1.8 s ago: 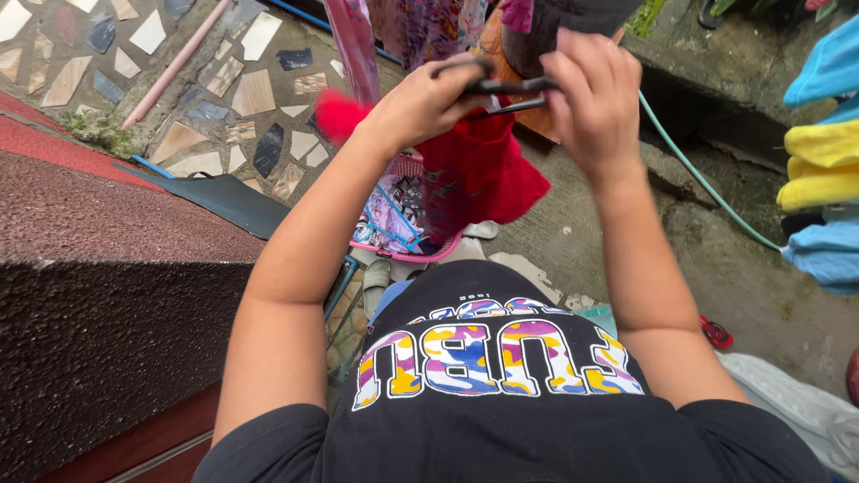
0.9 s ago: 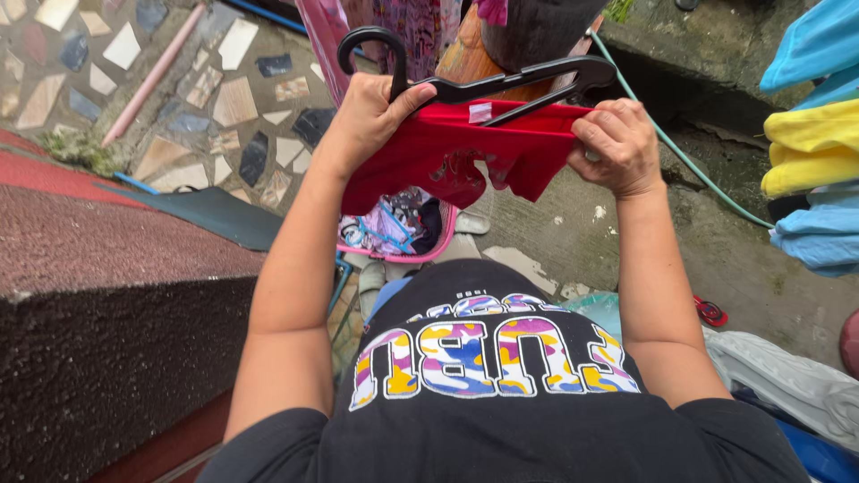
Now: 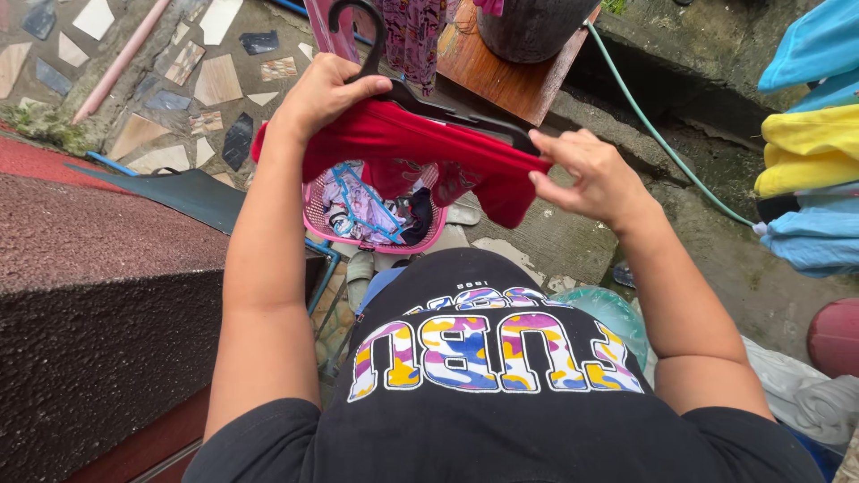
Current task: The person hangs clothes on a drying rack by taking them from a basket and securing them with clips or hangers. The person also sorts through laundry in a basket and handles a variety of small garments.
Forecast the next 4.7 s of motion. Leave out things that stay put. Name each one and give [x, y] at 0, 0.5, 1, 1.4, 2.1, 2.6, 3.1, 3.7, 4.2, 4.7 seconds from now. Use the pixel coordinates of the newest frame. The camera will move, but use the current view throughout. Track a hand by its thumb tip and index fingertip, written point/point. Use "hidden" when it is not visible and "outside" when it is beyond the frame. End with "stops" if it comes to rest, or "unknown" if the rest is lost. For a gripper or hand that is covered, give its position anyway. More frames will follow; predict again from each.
red printed T-shirt: [416, 154] [430, 165] [507, 135] [619, 126] outside outside stops
black plastic hanger: [423, 105] [437, 90] [548, 56] [715, 3] hidden hidden hidden hidden hidden hidden
black garment with red print: [419, 215] [419, 215] [419, 215] [419, 215] [419, 215] [419, 215] [419, 215] [409, 228] [403, 237] [403, 237]
dark gray patterned garment: [400, 208] [400, 208] [400, 208] [400, 208] [400, 208] [400, 208] [400, 208] [400, 208] [393, 188] [386, 212]
left hand: [385, 86]/[353, 99] [402, 74]/[357, 75] [446, 89]/[455, 30] outside outside [358, 113]/[341, 99] [364, 241]/[346, 226] [382, 250]/[363, 226] [384, 257]/[373, 231] [384, 260]/[378, 237]
right hand: [538, 177]/[534, 134] [574, 157]/[569, 139] [636, 135]/[634, 128] [748, 153]/[760, 134] outside [500, 72]/[489, 63] [435, 210]/[430, 209] [416, 242]/[410, 241] [403, 206]/[408, 192] [423, 204]/[427, 191]

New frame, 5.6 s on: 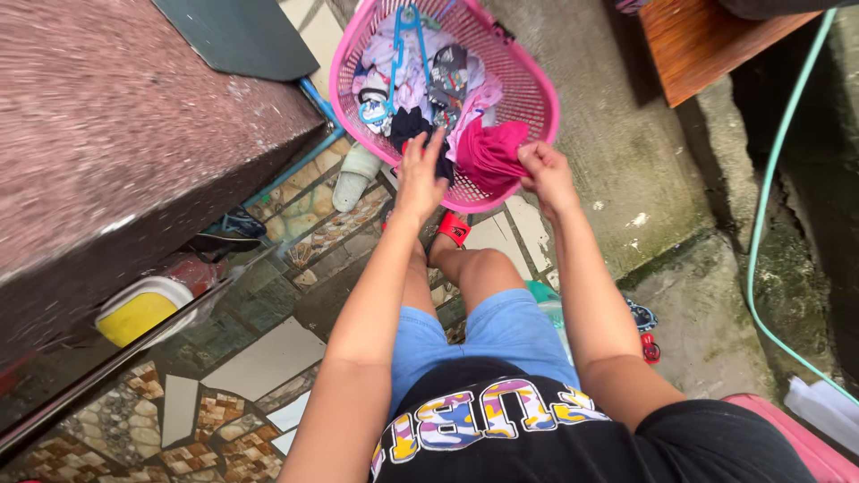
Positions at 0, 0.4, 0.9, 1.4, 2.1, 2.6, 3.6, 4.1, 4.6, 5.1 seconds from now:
magenta garment: [493, 153] [647, 117] [680, 253] outside outside outside outside outside outside outside
left hand: [447, 182]/[439, 126] [549, 168]/[547, 128] [755, 214]/[801, 166] unknown
right hand: [519, 151]/[519, 159] outside/[837, 121] [680, 235]/[699, 201] outside outside outside outside unknown

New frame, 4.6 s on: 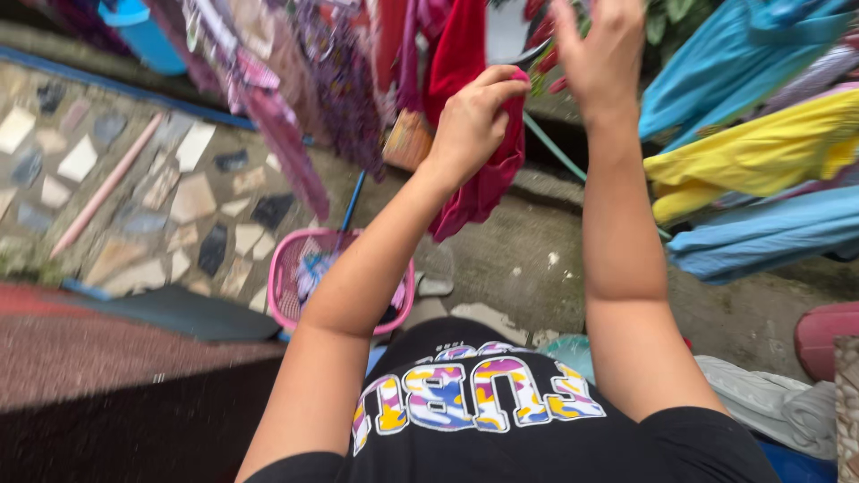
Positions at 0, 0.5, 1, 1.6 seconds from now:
magenta garment: [490, 168] [429, 224] [632, 364] [560, 354]
left hand: [502, 108]/[524, 85] [538, 183]/[566, 153] [663, 325]/[714, 312] [545, 343]/[559, 313]
right hand: [538, 33]/[551, 17] [539, 190]/[556, 163] [665, 366]/[675, 357] [580, 331]/[570, 326]

